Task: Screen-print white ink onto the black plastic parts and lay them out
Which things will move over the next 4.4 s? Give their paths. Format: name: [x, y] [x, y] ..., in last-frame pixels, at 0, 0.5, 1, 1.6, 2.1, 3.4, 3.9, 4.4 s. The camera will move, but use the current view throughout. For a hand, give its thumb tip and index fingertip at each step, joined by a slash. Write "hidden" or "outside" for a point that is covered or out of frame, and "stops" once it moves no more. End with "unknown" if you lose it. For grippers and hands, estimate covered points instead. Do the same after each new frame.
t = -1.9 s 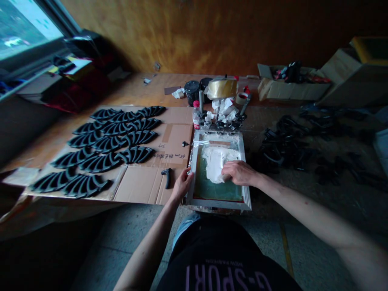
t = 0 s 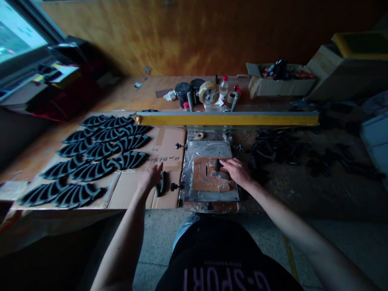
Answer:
aluminium screen-printing frame: [223, 121] [214, 170] [210, 169] [212, 170] [224, 124] [224, 124] [211, 169] [212, 169]
ink-covered squeegee: hidden [212, 137] [212, 172] [211, 145] hidden hidden [214, 144] [212, 168]
curved black plastic part: [222, 167] hidden hidden hidden [213, 169] hidden [146, 190] [146, 190]
left hand: [161, 160]/[166, 166] [174, 159]/[183, 160] [186, 172]/[185, 168] [183, 167]/[182, 162] [168, 138]/[180, 135] [158, 122]/[175, 129] [187, 173]/[184, 165] [187, 173]/[185, 168]
right hand: [226, 167]/[221, 162] [240, 152]/[236, 151] [217, 172]/[215, 175] [212, 148]/[209, 135] [219, 168]/[223, 167] [215, 172]/[208, 169] [220, 147]/[219, 137] [217, 171]/[215, 174]

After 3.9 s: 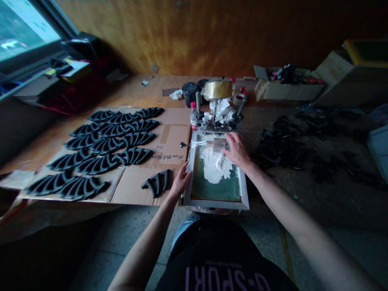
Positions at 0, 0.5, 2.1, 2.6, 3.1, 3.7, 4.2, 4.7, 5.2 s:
aluminium screen-printing frame: [216, 170] [216, 170] [234, 124] [234, 124] [223, 169] [217, 170] [220, 172] [241, 123] [241, 123]
ink-covered squeegee: [219, 145] [216, 168] hidden hidden [221, 134] [216, 169] [218, 139] hidden hidden
curved black plastic part: hidden hidden [135, 198] [138, 194] [143, 188] stops
curved black plastic part: hidden hidden hidden [224, 169] hidden hidden hidden [217, 170] [132, 198]
left hand: [192, 172]/[188, 164] [191, 172]/[189, 167] [145, 190]/[150, 200] [160, 159]/[163, 166] [180, 155]/[188, 156] [191, 173]/[189, 168] [186, 164]/[187, 159] [190, 150]/[198, 152] [144, 191]/[155, 193]
right hand: [225, 149]/[225, 138] [222, 172]/[219, 174] unknown

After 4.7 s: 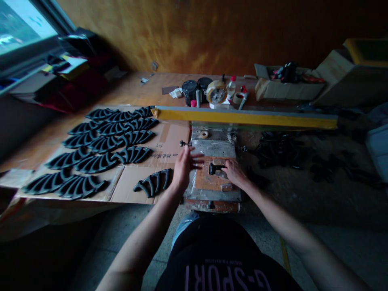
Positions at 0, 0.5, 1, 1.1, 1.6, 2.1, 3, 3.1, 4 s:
aluminium screen-printing frame: [238, 120] [238, 120] [238, 120] [238, 120] [238, 120] [238, 120] [234, 146] [223, 164] [218, 169]
ink-covered squeegee: hidden hidden hidden hidden hidden [219, 121] [219, 121] [219, 121] [217, 178]
curved black plastic part: [167, 178] [167, 178] [167, 178] [167, 178] [163, 174] [129, 171] [135, 170] stops
curved black plastic part: [159, 181] [159, 181] [159, 181] [159, 181] [153, 177] [120, 171] [128, 172] stops
curved black plastic part: [152, 184] [152, 184] [152, 184] [152, 184] [143, 178] [109, 171] [121, 172] stops
curved black plastic part: [144, 188] [144, 188] [144, 188] [144, 188] [132, 182] [99, 173] [113, 174] stops
curved black plastic part: [217, 169] [132, 197] [137, 190] [138, 188] [129, 188] [96, 177] [105, 176] stops
curved black plastic part: hidden [254, 175] [223, 167] [217, 169] stops
left hand: [190, 148]/[198, 150] [144, 189]/[154, 192] unknown
right hand: [222, 169]/[225, 169] [257, 173]/[249, 170] [230, 168]/[222, 163] [222, 170]/[215, 168] [166, 185]/[168, 183] [144, 199]/[142, 192] [241, 158]/[237, 155] [250, 149]/[247, 145] [218, 177]/[215, 178]

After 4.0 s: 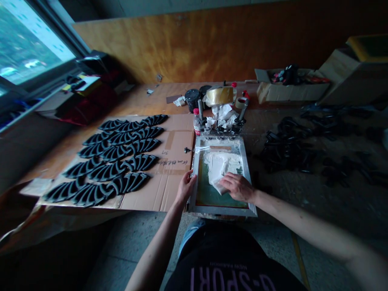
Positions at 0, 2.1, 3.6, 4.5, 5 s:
aluminium screen-printing frame: [222, 175] [224, 176] [235, 149] [239, 130] [239, 130]
ink-covered squeegee: [221, 185] [221, 125] stops
curved black plastic part: hidden hidden [223, 174] [192, 180] [167, 184]
curved black plastic part: hidden hidden hidden [271, 168] [243, 170]
left hand: [197, 175]/[194, 171] [185, 166]/[192, 164] [174, 139]/[189, 140] unknown

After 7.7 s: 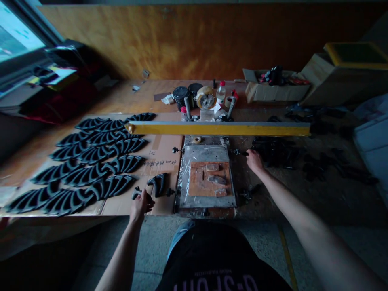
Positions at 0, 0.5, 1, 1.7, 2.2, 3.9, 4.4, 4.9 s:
aluminium screen-printing frame: [217, 129] [217, 129] [207, 178] [206, 175] [207, 176] [229, 127] [209, 175] [207, 174]
ink-covered squeegee: hidden hidden [204, 143] [209, 174] [206, 146] hidden [208, 148] [213, 175]
curved black plastic part: [249, 153] [223, 168] hidden hidden hidden hidden [142, 193] [142, 193]
left hand: [150, 186]/[155, 193] [160, 160]/[164, 163] [171, 166]/[179, 164] [183, 180]/[182, 174] [178, 173]/[178, 167] [158, 143]/[168, 147] [179, 177]/[179, 168] [183, 180]/[180, 173]
right hand: [246, 157]/[243, 155] [229, 166]/[225, 162] unknown

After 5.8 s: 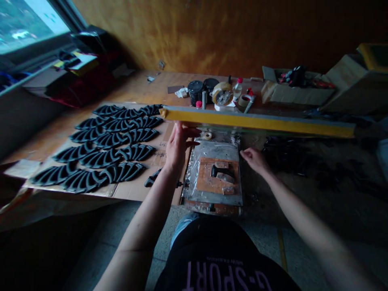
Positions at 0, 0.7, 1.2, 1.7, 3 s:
aluminium screen-printing frame: [249, 124] [248, 127] [248, 127] [229, 169] [229, 170]
ink-covered squeegee: [225, 139] [225, 115] stops
curved black plastic part: [221, 171] [142, 191] [144, 189] [149, 186] [149, 186]
curved black plastic part: hidden [264, 152] [224, 169] hidden hidden
left hand: [178, 126]/[189, 125] [150, 184]/[160, 186] unknown
right hand: [242, 152]/[244, 154] [262, 156]/[262, 150] [229, 169]/[222, 166] [246, 157]/[240, 154] [238, 130]/[239, 121]

